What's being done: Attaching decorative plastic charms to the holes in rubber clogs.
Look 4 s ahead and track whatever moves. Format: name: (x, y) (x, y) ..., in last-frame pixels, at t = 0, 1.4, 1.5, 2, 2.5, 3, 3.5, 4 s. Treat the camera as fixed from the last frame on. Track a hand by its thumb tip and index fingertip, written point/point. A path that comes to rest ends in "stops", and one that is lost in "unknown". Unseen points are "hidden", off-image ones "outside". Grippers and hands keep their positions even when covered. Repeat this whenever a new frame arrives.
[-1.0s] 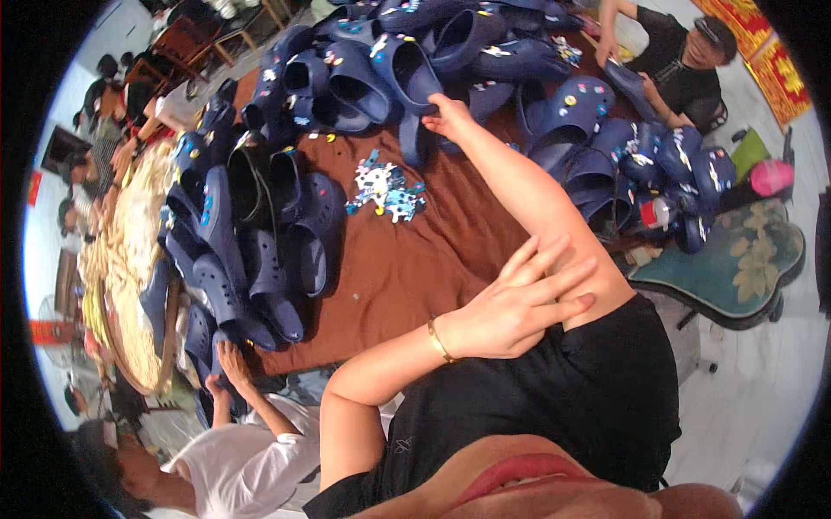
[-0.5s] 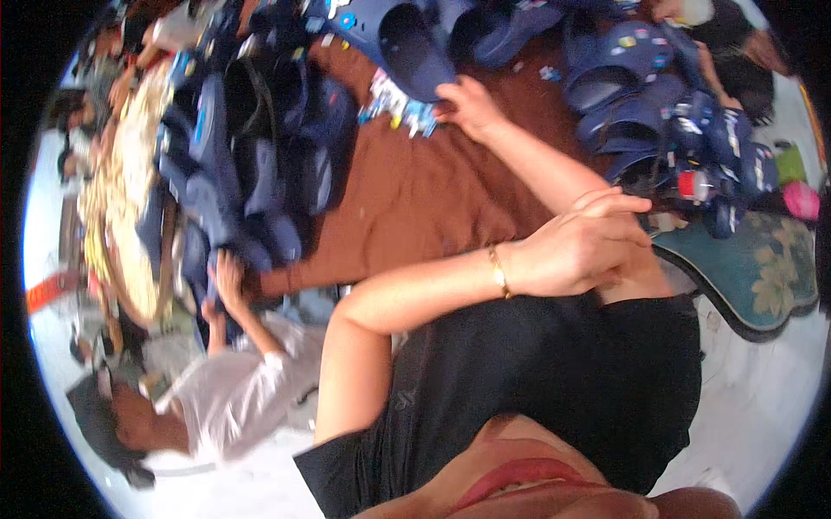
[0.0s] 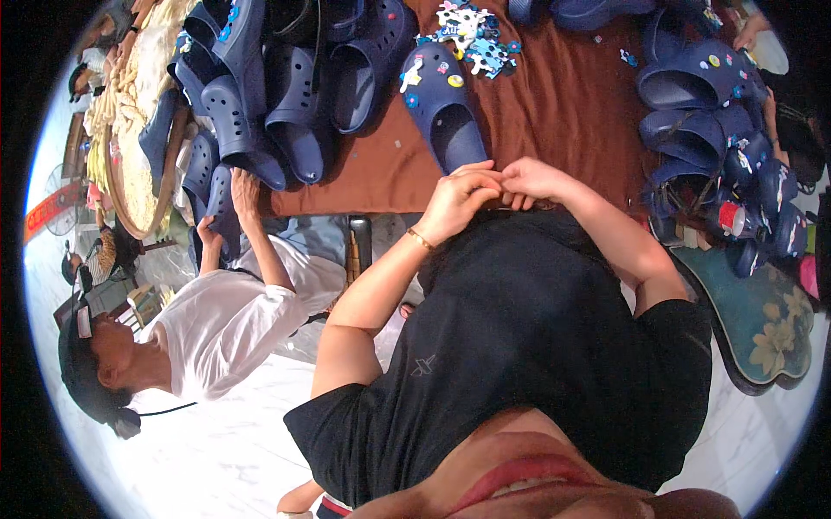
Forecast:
navy clog with colorful charms: (441, 104) (448, 132) (451, 131) (452, 129) (449, 129) (451, 130) (446, 121) (224, 37)
small blue plastic charm: hidden hidden (482, 72) (459, 76) (467, 83) (462, 83) (457, 72) hidden
left hand: (495, 190)/(496, 185) (469, 103)/(463, 84) (466, 103)/(461, 88) (468, 103)/(462, 87) (466, 102)/(461, 88) (464, 98)/(459, 87) (459, 138)/(458, 130) (225, 16)/(230, 7)
right hand: (499, 176)/(501, 183) (468, 80)/(469, 77) (466, 82)/(473, 77) (457, 81)/(472, 73) (465, 87)/(474, 81) (467, 83)/(466, 64) (510, 114)/(516, 113) (505, 117)/(511, 118)

